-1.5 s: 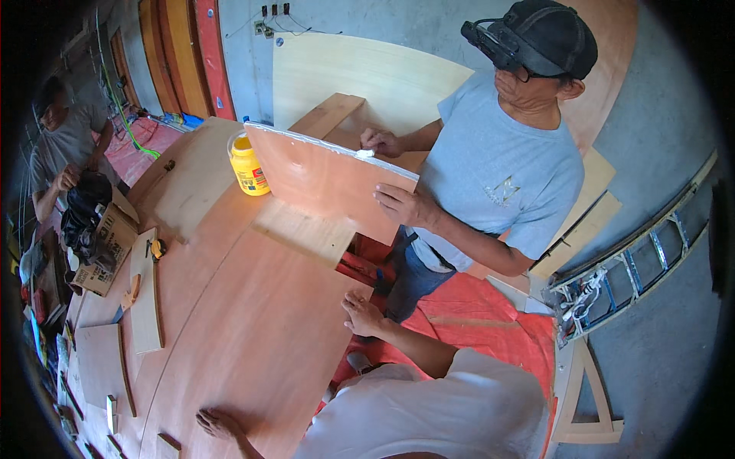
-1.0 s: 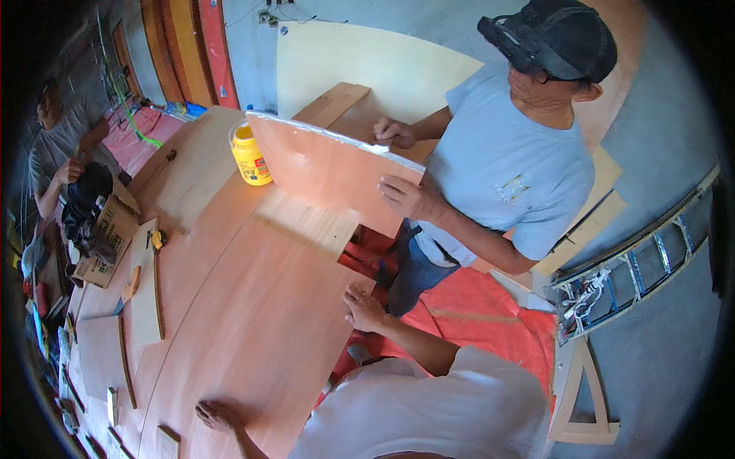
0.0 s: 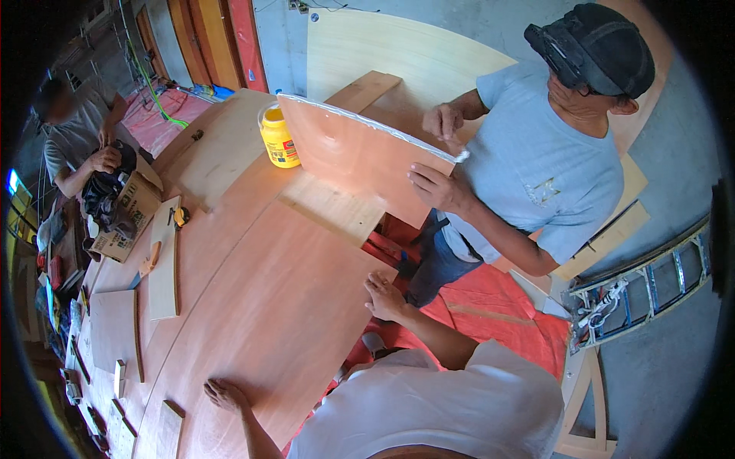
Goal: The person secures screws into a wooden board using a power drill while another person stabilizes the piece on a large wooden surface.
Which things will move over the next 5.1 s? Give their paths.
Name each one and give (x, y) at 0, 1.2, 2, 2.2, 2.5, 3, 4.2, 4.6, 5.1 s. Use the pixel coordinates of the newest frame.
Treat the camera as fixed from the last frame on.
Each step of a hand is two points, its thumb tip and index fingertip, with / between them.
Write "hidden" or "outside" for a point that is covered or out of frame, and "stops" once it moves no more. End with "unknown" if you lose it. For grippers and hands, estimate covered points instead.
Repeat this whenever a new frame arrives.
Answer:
pale rectangular wooden board: (163, 259) (163, 259) (163, 259) (163, 259) (166, 264) (169, 258) (187, 328) (213, 343) (209, 332)
left hand: (218, 379)/(207, 378) (219, 379)/(213, 378) (216, 366)/(205, 367) (196, 328)/(181, 327) (187, 306)/(166, 303) (175, 300)/(154, 301) (219, 380)/(196, 385) (264, 392)/(244, 393) outside
right hand: (367, 303)/(367, 279) (371, 301)/(369, 277) (371, 298)/(372, 275) (373, 294)/(375, 273) (375, 294)/(376, 273) (379, 294)/(380, 272) (355, 299)/(364, 281) (355, 297)/(361, 280) (252, 431)/(245, 422)

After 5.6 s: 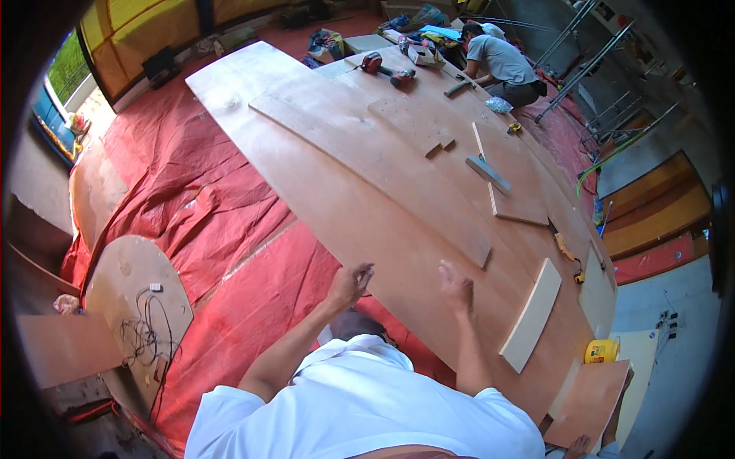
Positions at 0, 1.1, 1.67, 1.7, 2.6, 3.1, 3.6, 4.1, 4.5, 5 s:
red cordless drill: (384, 69) (384, 69) (384, 69) (384, 69) (399, 74) (342, 75) (280, 81) (305, 127) (371, 215) (485, 301)
small open cardboard screw box: (421, 53) (421, 53) (417, 74) (417, 75) (408, 119) (410, 117) (411, 107) (380, 205) (378, 356) (481, 393)
left hand: (369, 270)/(369, 263) (397, 67)/(401, 62) (423, 62)/(424, 61) (423, 62)/(424, 61) (394, 81)/(405, 67) (333, 78)/(345, 66) (276, 93)/(282, 81) (295, 138)/(308, 133) (362, 223)/(354, 220) (473, 300)/(477, 295)
right hand: (441, 267)/(442, 261) (389, 113)/(405, 109) (388, 114)/(403, 108) (388, 113)/(404, 107) (392, 119)/(401, 115) (398, 120)/(408, 116) (395, 100)/(401, 99) (354, 212)/(354, 214) (345, 354)/(347, 354) (456, 396)/(457, 399)

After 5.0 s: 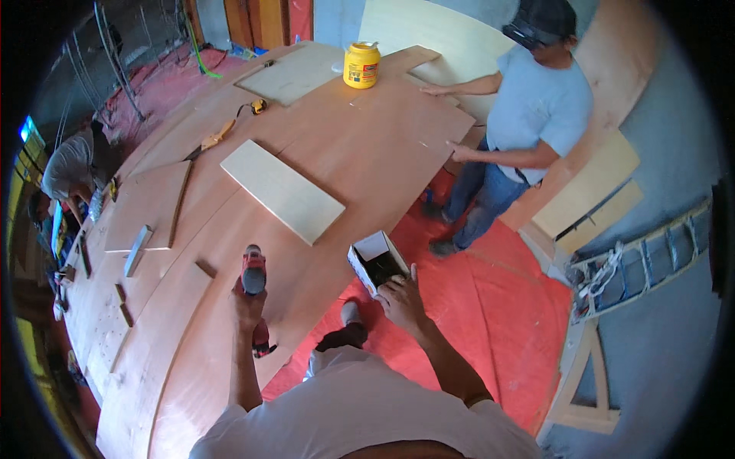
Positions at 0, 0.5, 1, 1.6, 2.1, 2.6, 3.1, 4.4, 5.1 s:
pale rectangular wooden board: (281, 189) (281, 189) (281, 189) (275, 195) (272, 176) (324, 122) (372, 110) (333, 134) (328, 134)
red cordless drill: (254, 281) (277, 232) (259, 260) (263, 250) stops
small open cardboard screw box: (379, 264) (371, 187) stops
left hand: (260, 285)/(256, 278) (285, 243)/(273, 234) (264, 272)/(242, 262) (265, 215)/(266, 225) (255, 202)/(260, 215) (299, 133)/(293, 145) (324, 126)/(322, 137) (300, 177)/(295, 181) (297, 178)/(292, 181)
right hand: (380, 294)/(383, 292) (374, 211)/(375, 202) (337, 183)/(332, 175) (301, 213)/(306, 204) (285, 181)/(287, 182) (334, 150)/(332, 147) (382, 131)/(378, 130) (396, 170)/(391, 176) (394, 170)/(391, 179)

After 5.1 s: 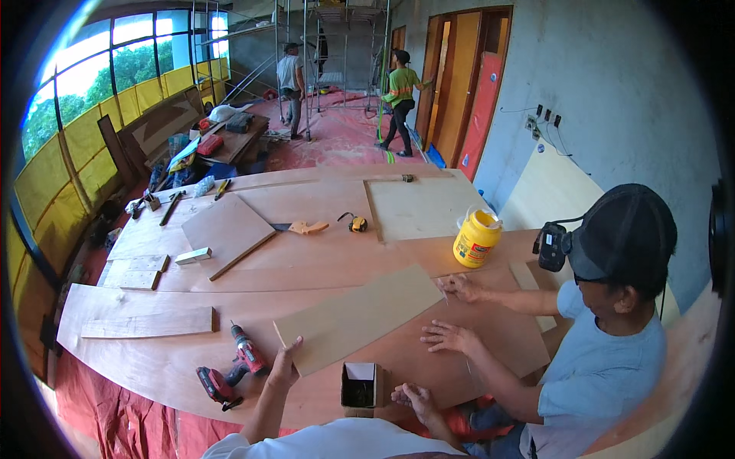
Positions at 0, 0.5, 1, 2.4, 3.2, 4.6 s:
pale rectangular wooden board: (359, 318) (356, 320) (365, 320) (400, 308) (445, 335) (445, 335)
left hand: (299, 337)/(305, 331) (298, 337)/(304, 334) (306, 336)/(313, 331) (343, 312)/(350, 313) (380, 328)/(382, 333) (300, 392)/(301, 385)
right hand: (406, 383)/(398, 387) (410, 386)/(399, 393) (416, 385)/(402, 395) (422, 407)/(406, 417) (428, 410)/(413, 418) (400, 410)/(404, 409)

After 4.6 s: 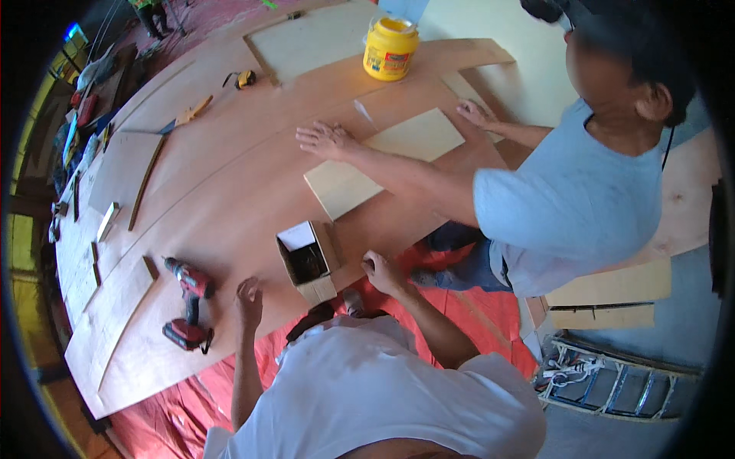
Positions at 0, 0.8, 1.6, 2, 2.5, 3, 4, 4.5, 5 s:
left hand: (257, 287)/(254, 279) (278, 376)/(270, 371) (222, 419)/(220, 414) (212, 436)/(215, 435) (178, 438)/(184, 442) (128, 375)/(133, 367) (312, 268)/(314, 264) (282, 256)/(286, 246) (265, 268)/(265, 255)
right hand: (363, 263)/(367, 260) (349, 313)/(350, 309) (211, 403)/(219, 401) (159, 403)/(163, 402) (124, 412)/(127, 411) (203, 392)/(208, 391) (315, 373)/(315, 370) (184, 284)/(179, 285) (208, 290)/(190, 288)

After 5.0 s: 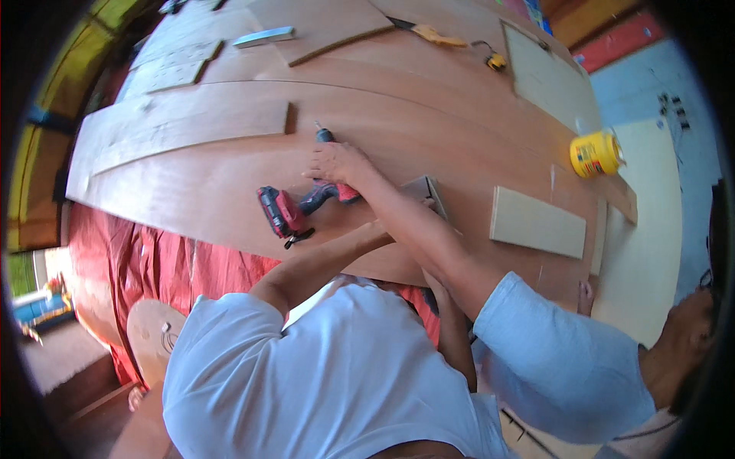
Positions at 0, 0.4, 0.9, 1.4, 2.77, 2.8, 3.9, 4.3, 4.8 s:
red cordless drill: (327, 187) (327, 187) (333, 183) (340, 163) (456, 331) (456, 331) (457, 322) stops
small open cardboard screw box: (423, 197) (405, 206) (419, 213) stops
small dark screw: hidden hidden hidden (276, 170) (470, 254) stops
left hand: (424, 220)/(430, 209) (392, 211)/(403, 206) (292, 179)/(298, 170) (280, 170)/(280, 156) (478, 238)/(482, 245) stops
right hand: (328, 182)/(310, 165) (405, 203)/(404, 199) (325, 205)/(325, 214) (320, 177)/(329, 173) (445, 342)/(460, 332) (444, 341)/(458, 332) (447, 330)/(464, 322) stops

